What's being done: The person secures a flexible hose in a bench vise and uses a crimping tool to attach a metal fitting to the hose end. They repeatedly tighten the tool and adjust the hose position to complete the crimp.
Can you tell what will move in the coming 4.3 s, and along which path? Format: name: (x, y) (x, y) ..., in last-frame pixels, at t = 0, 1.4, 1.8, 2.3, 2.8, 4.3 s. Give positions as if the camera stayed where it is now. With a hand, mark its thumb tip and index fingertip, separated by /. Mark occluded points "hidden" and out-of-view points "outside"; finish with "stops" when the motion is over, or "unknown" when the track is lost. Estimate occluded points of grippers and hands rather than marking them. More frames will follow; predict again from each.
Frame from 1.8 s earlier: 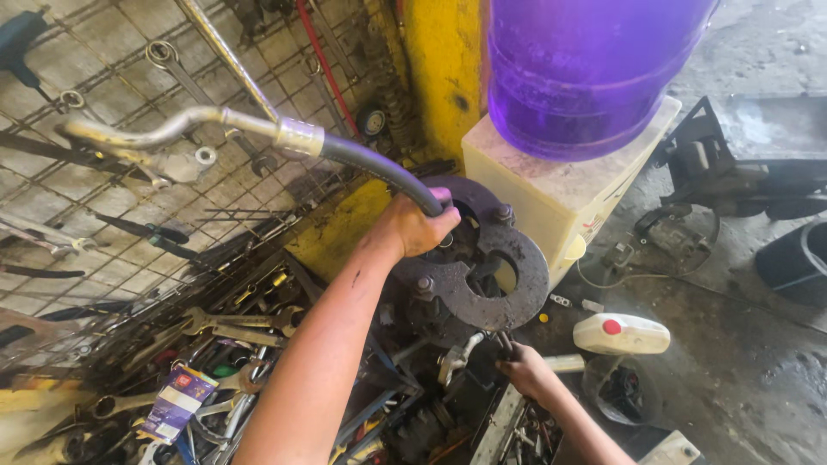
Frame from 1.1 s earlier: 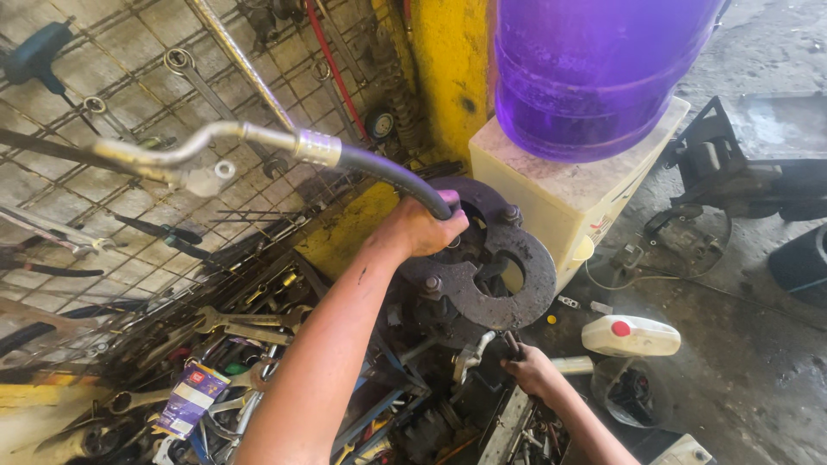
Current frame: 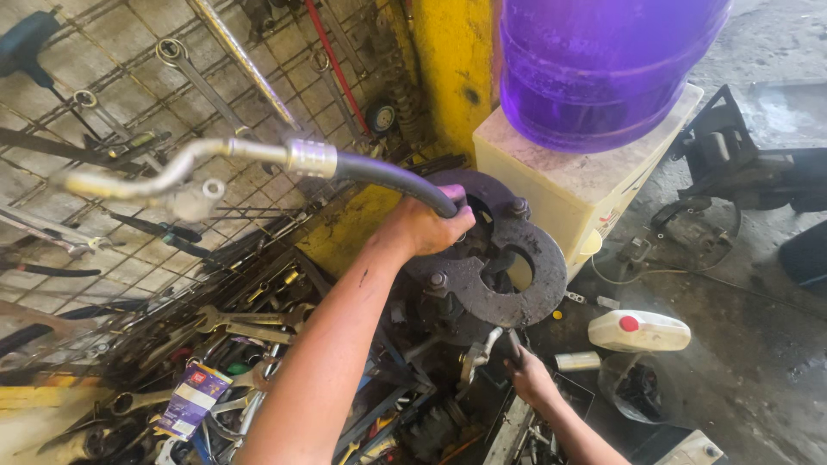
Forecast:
black rubber hose with metal fittings: (421, 189) (424, 168) (432, 169) (434, 175) (432, 172) (425, 152)
steel pump handle rod: (516, 349) (517, 365) (517, 365) (519, 366) (519, 364) (514, 357)
left hand: (470, 215)/(457, 213) (475, 176)/(463, 199) (485, 174)/(472, 203) (482, 181)/(474, 201) (483, 174)/(471, 200) (478, 163)/(464, 187)
right hand: (505, 363)/(507, 353) (511, 366)/(516, 356) (514, 373)/(513, 368) (512, 361)/(513, 350) (517, 373)/(523, 359) (514, 380)/(517, 365)

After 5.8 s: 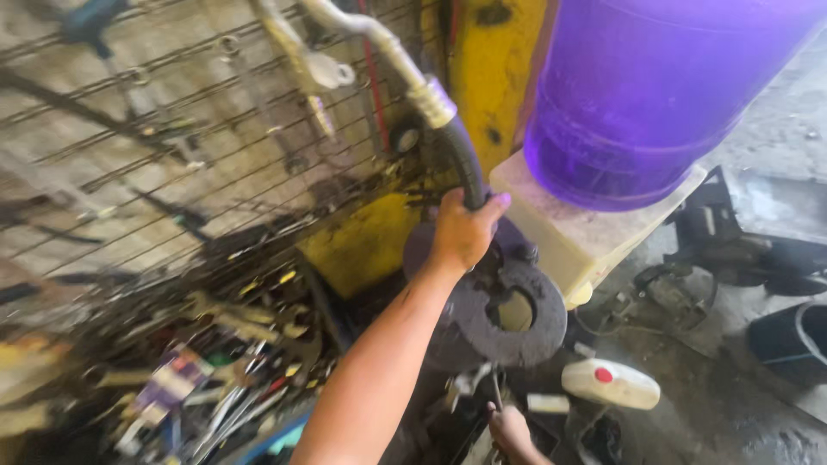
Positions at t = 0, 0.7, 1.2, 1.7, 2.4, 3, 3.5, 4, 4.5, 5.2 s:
black rubber hose with metal fittings: (468, 168) (460, 172) (461, 161) (462, 166) (456, 178) (465, 169) (462, 156) (466, 179) (464, 196) (447, 183)
steel pump handle rod: (496, 390) (504, 366) (509, 386) (503, 376) (508, 377) (510, 370) (512, 363) (507, 370) (511, 379) (507, 385)
right hand: (486, 394)/(496, 411) (499, 382)/(502, 389) (503, 393)/(509, 379) (491, 397)/(499, 400) (497, 374)/(509, 399) (497, 392)/(502, 399) (498, 377)/(495, 389) (508, 382)/(516, 396) (511, 376)/(509, 373) (505, 396)/(515, 410)

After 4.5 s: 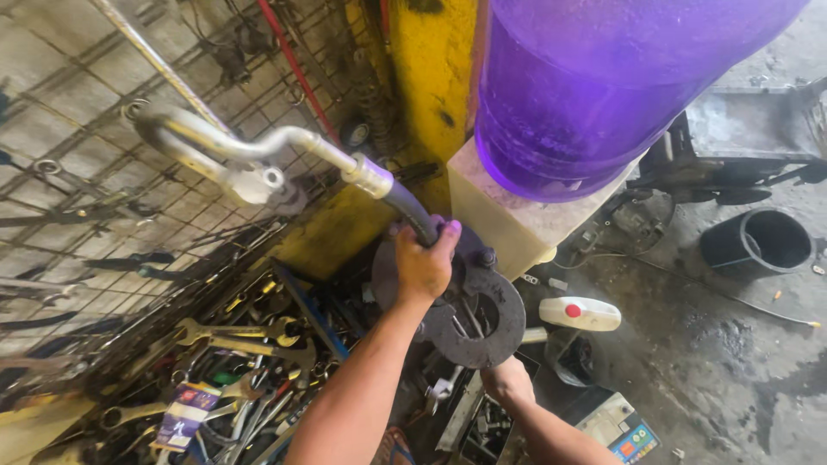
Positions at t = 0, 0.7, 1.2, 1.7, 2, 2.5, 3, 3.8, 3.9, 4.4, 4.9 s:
black rubber hose with metal fittings: (416, 216) (397, 207) (399, 234) (412, 206) (398, 226) (405, 220) (410, 226) (402, 194) (417, 203) (424, 226) (413, 243)
steel pump handle rod: (486, 362) (485, 361) (495, 367) (485, 359) (480, 359) (473, 367) (459, 361) (453, 369) (461, 394) hidden hidden
left hand: (457, 224)/(449, 246) (449, 221)/(442, 243) (454, 243)/(444, 245) (453, 240)/(442, 239) (450, 244)/(442, 251) (449, 241)/(445, 257) (449, 242)/(445, 260) (450, 230)/(440, 231) (456, 230)/(442, 230) (461, 243)/(455, 247) (457, 249)/(446, 244)
right hand: (485, 360)/(484, 355) (483, 372)/(494, 383) (487, 369)/(494, 377) (484, 371)/(492, 382) (480, 384)/(489, 399) (482, 406)/(473, 426) (472, 392)/(465, 412) (465, 396)/(467, 413) (477, 428)/(477, 436) (310, 413)/(318, 388) (509, 418)/(506, 424)

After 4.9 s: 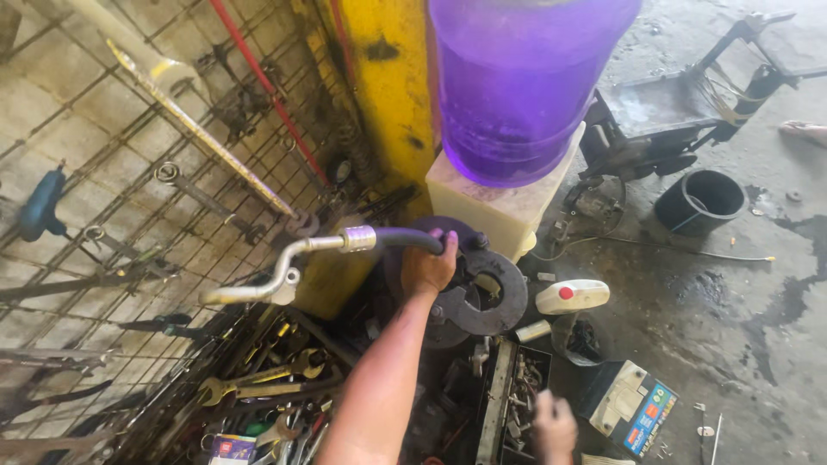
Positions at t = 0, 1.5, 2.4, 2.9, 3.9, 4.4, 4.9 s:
black rubber hose with metal fittings: (413, 238) (457, 380) (470, 363) (461, 420) outside outside (439, 296)
dark metal crimping die: hidden (732, 382) (676, 397) (665, 431) (413, 249) (437, 252) (437, 252)
left hand: (454, 233)/(442, 233) (510, 306)/(497, 293) (489, 346)/(483, 363) (452, 377)/(464, 404) outside (253, 424)/(321, 435) (273, 203)/(359, 190)
right hand: (536, 382)/(535, 391) (722, 360)/(711, 349) (683, 404)/(667, 393) (662, 441)/(646, 426) (424, 271)/(412, 254) (505, 358)/(501, 359) outside/(588, 459)

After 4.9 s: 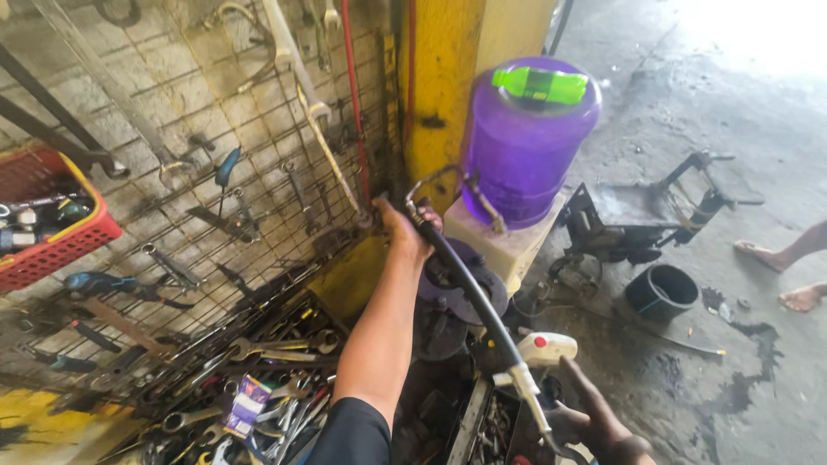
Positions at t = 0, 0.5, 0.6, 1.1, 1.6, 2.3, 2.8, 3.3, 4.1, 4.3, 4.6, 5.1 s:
black rubber hose with metal fittings: (463, 275) (462, 280) (462, 288) (454, 298) (444, 290) (446, 275) (448, 258) (417, 226) (553, 241) (554, 244) (557, 263) (572, 283)
left hand: (369, 199)/(424, 199) (386, 222)/(430, 230) (387, 225)/(438, 225) (373, 233)/(418, 243) (359, 222)/(402, 234) (369, 191)/(427, 189) (349, 176)/(396, 186) (305, 161)/(366, 155) (346, 182)/(417, 162) (340, 197)/(408, 174) (325, 216)/(397, 172) (316, 218)/(398, 160)
right hand: (586, 422)/(549, 369) (650, 404)/(590, 325) (695, 406)/(593, 330) (769, 394)/(590, 340) (704, 376)/(567, 344) (682, 367)/(563, 345) (719, 363)/(585, 335) (814, 371)/(677, 312) outside/(744, 311) outside/(756, 314) outside/(792, 311) outside/(786, 306)

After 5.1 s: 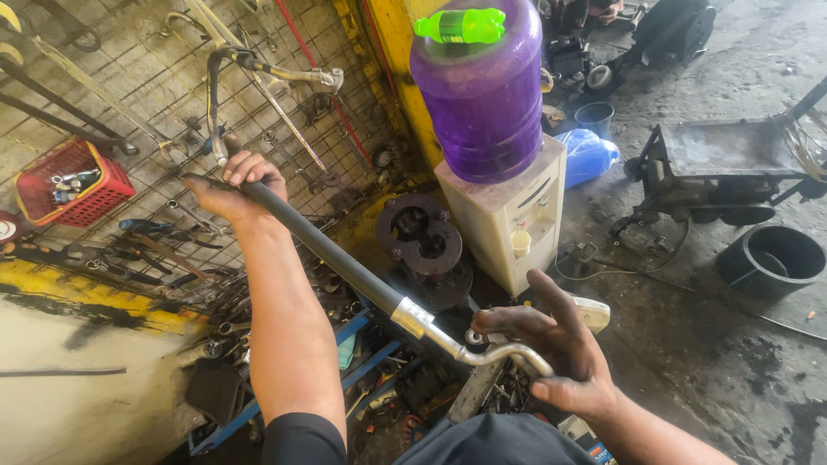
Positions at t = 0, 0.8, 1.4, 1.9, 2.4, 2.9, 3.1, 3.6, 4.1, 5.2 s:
black rubber hose with metal fittings: (310, 235) (333, 195) (337, 195) (359, 203) (286, 251) (263, 267) (264, 259) (331, 262) (361, 327) (253, 382)
left hand: (176, 183)/(223, 138) (161, 185)/(208, 166) (158, 186)/(202, 166) (253, 198)/(268, 183) (159, 216)/(116, 203) (109, 254)/(65, 235) (108, 262)/(61, 239) (205, 249)/(238, 227) (326, 257)/(347, 270) (238, 390)/(260, 387)
right hand: (538, 388)/(533, 271) (581, 312)/(521, 262) (598, 306)/(525, 267) (611, 339)/(556, 270) (665, 322)/(553, 294) (643, 326)/(541, 295) (633, 344)/(548, 288) (540, 384)/(519, 327) (519, 354)/(514, 325) (283, 413)/(276, 383)

